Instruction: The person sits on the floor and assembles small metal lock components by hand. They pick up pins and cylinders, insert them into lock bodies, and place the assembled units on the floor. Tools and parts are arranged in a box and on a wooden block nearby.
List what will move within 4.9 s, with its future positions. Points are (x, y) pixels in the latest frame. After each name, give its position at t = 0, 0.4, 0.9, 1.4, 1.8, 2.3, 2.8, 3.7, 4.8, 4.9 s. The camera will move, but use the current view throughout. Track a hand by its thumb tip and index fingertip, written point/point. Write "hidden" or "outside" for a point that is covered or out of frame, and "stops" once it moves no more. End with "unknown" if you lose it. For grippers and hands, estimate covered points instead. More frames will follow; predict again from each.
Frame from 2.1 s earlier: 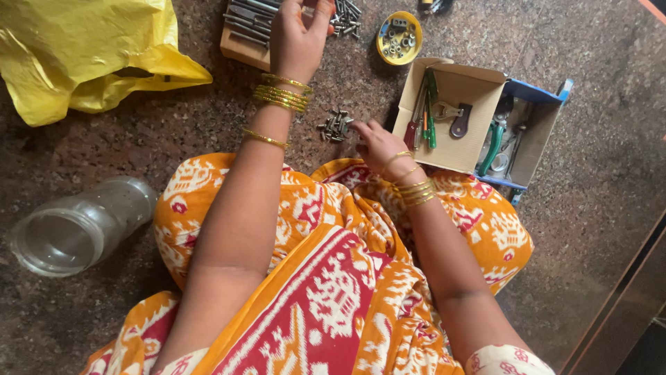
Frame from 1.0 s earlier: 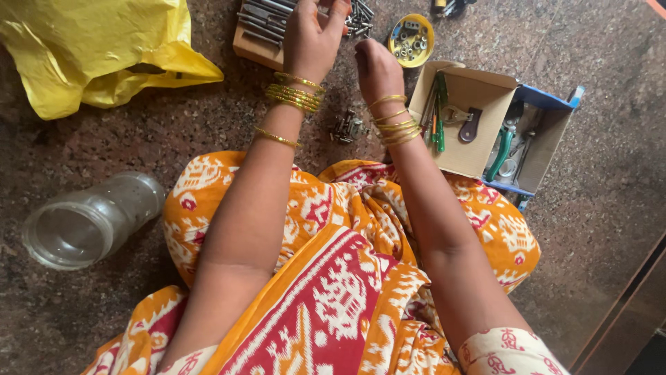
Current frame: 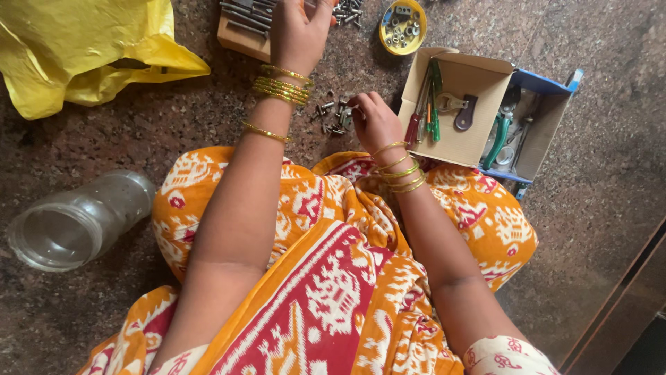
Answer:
small metal screw: hidden hidden hidden hidden hidden (370, 111) (390, 96) (395, 94) hidden hidden
left hand: outside/(330, 0) outside outside/(329, 1) outside/(331, 0) outside/(328, 1) (359, 28)/(354, 30) (384, 94)/(379, 98) (392, 89)/(377, 103) (361, 61)/(353, 57) (359, 59)/(352, 54)
right hand: (353, 113)/(351, 105) (338, 119)/(342, 113) (344, 110)/(346, 99) (345, 85)/(341, 74) (329, 120)/(329, 106) (381, 110)/(378, 103) (396, 100)/(395, 91) (400, 98)/(400, 91) (374, 105)/(368, 99) (376, 107)/(372, 103)

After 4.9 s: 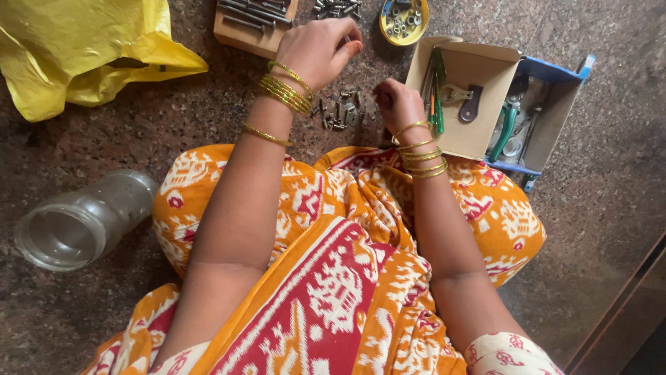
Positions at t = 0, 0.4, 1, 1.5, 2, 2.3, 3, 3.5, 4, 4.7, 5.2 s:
left hand: (361, 46)/(353, 41) (357, 38)/(349, 35) outside/(314, 5) outside outside/(318, 4) outside/(321, 0) outside/(321, 7) outside/(324, 5) outside/(325, 7) outside/(326, 3) (341, 17)/(334, 19)
right hand: (380, 96)/(376, 91) (363, 112)/(365, 106) (367, 97)/(367, 93) (355, 44)/(355, 36) (378, 98)/(374, 87) (369, 120)/(366, 110) (359, 123)/(353, 112) (349, 113)/(344, 108) (340, 114)/(346, 108) (341, 113)/(341, 103) (345, 97)/(349, 95)

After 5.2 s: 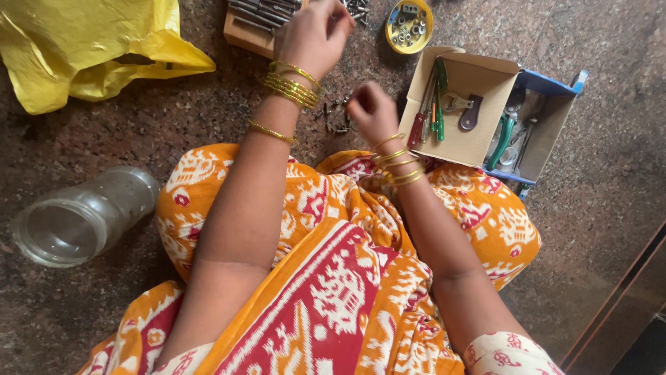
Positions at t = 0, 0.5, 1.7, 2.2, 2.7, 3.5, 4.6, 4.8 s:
small metal screw: hidden (368, 81) (375, 75) (353, 97) (385, 72) (385, 66) hidden hidden
left hand: (351, 21)/(344, 22) (361, 83)/(361, 72) (374, 76)/(372, 77) outside/(338, 15) (381, 64)/(369, 78) (381, 59)/(371, 57) outside outside
right hand: (349, 100)/(353, 98) (371, 86)/(378, 76) (379, 80)/(383, 73) (363, 88)/(365, 82) (387, 74)/(393, 64) (393, 70)/(389, 72) (391, 35)/(372, 27) (381, 48)/(374, 35)

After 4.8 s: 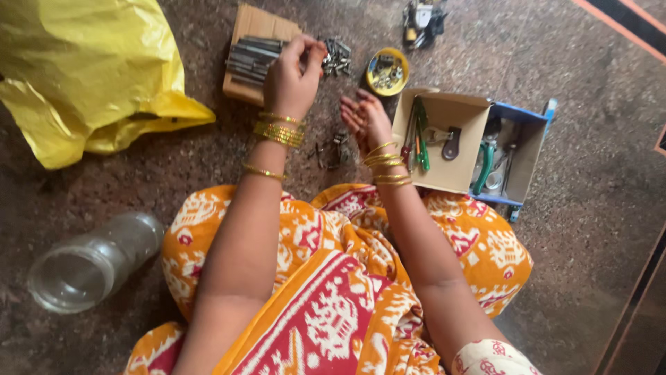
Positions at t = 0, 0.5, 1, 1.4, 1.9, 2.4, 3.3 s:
left hand: (322, 43)/(320, 49) (327, 45)/(324, 53) (329, 48)/(325, 56) (327, 48)/(323, 55) (331, 55)/(324, 61) (333, 58)/(325, 65) (337, 61)/(325, 69)
right hand: (365, 100)/(358, 90) (350, 79)/(358, 64) (350, 100)/(353, 76) (348, 111)/(341, 88) (350, 185)/(347, 174) (352, 166)/(344, 155) (337, 164)/(343, 156)

